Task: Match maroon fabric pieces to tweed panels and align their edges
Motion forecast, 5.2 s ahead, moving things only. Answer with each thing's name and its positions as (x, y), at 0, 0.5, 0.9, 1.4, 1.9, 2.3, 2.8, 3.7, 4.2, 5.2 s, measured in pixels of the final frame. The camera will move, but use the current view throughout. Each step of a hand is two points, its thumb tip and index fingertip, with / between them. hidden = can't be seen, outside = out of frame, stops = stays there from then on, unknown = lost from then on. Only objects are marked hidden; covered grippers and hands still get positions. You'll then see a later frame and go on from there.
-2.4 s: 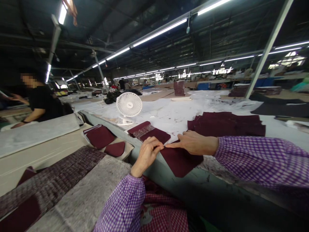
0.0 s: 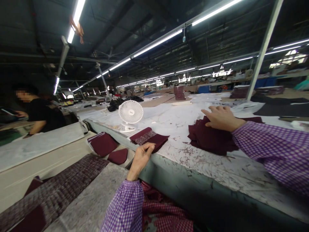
maroon fabric pocket piece: (157, 141) (153, 142) (152, 145) (161, 140) (176, 111) (163, 147) (174, 162) (182, 163) stops
left hand: (155, 146)/(158, 145) (155, 148)/(157, 146) (156, 150)/(152, 137) (157, 151)/(157, 145) (153, 146)/(154, 145) (159, 138)/(156, 135) (162, 143)/(161, 138) (176, 143)/(181, 145) (178, 144)/(181, 146) (168, 148)/(171, 150)
right hand: (201, 124)/(194, 116) (158, 145)/(159, 146) (156, 150)/(153, 144) (158, 135)/(160, 139) (186, 103)/(182, 106) (167, 154)/(165, 155) (177, 146)/(170, 136) (188, 144)/(183, 146) (186, 142)/(180, 143) (189, 146)/(177, 147)

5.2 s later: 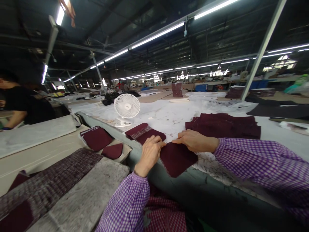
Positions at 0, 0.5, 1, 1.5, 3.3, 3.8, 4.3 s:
maroon fabric pocket piece: (178, 159) (177, 159) (174, 159) (175, 159) (201, 125) stops
stack of maroon and tweed panels: (144, 134) (144, 134) (144, 134) (144, 134) (150, 123) (158, 136) (157, 137)
maroon fabric pocket piece: hidden hidden hidden hidden (158, 128) (164, 139) (158, 139)
left hand: (164, 144)/(167, 146) (158, 145)/(161, 147) (154, 146)/(157, 146) (154, 147)/(156, 149) (139, 112)/(138, 112) (146, 129)/(144, 125) (144, 131)/(142, 128)
right hand: (185, 143)/(173, 143) (179, 144)/(163, 144) (172, 143)/(157, 146) (171, 144)/(161, 142) (187, 112)/(182, 108) (208, 117)/(204, 114) (209, 111)/(206, 103)

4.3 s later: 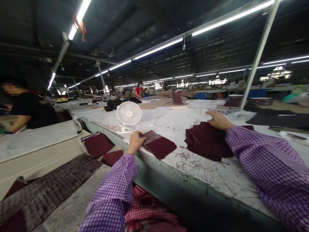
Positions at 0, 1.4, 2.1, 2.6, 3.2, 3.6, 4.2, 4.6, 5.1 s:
stack of maroon and tweed panels: (158, 144) (153, 142) (150, 142) (147, 139) (146, 138) (148, 136) (147, 145) stops
maroon fabric pocket piece: (161, 148) (161, 148) (158, 148) (154, 149) (156, 149) (158, 150) (155, 149) (155, 153) (161, 149)
left hand: (145, 137)/(143, 135) (148, 150)/(149, 149) (147, 146)/(148, 144) (140, 142)/(137, 141) (138, 134)/(141, 140) (147, 134)/(149, 142) (141, 140)/(144, 140) (133, 142)/(134, 143) (152, 152)/(152, 153)
right hand: (209, 119)/(206, 112) (157, 157)/(158, 154) (160, 144)/(162, 146) (158, 139)/(160, 142) (156, 137)/(158, 140) (156, 135)/(158, 138) (157, 141)/(158, 143) (156, 141)/(157, 142) (161, 135)/(163, 138)

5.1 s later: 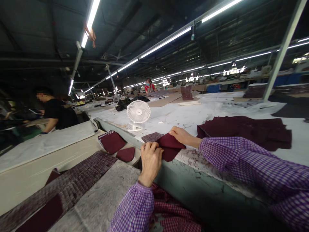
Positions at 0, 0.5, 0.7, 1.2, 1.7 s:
maroon fabric pocket piece: (170, 146) (191, 113) (186, 118) (186, 148) (186, 159)
left hand: (162, 149)/(162, 150) (163, 147)/(162, 149) (166, 136)/(168, 138) (171, 147)/(169, 137) (160, 143)/(164, 138)
right hand: (170, 132)/(172, 134) (195, 100)/(195, 104) (184, 108)/(185, 112) (184, 130)/(182, 129) (186, 144)/(180, 135)

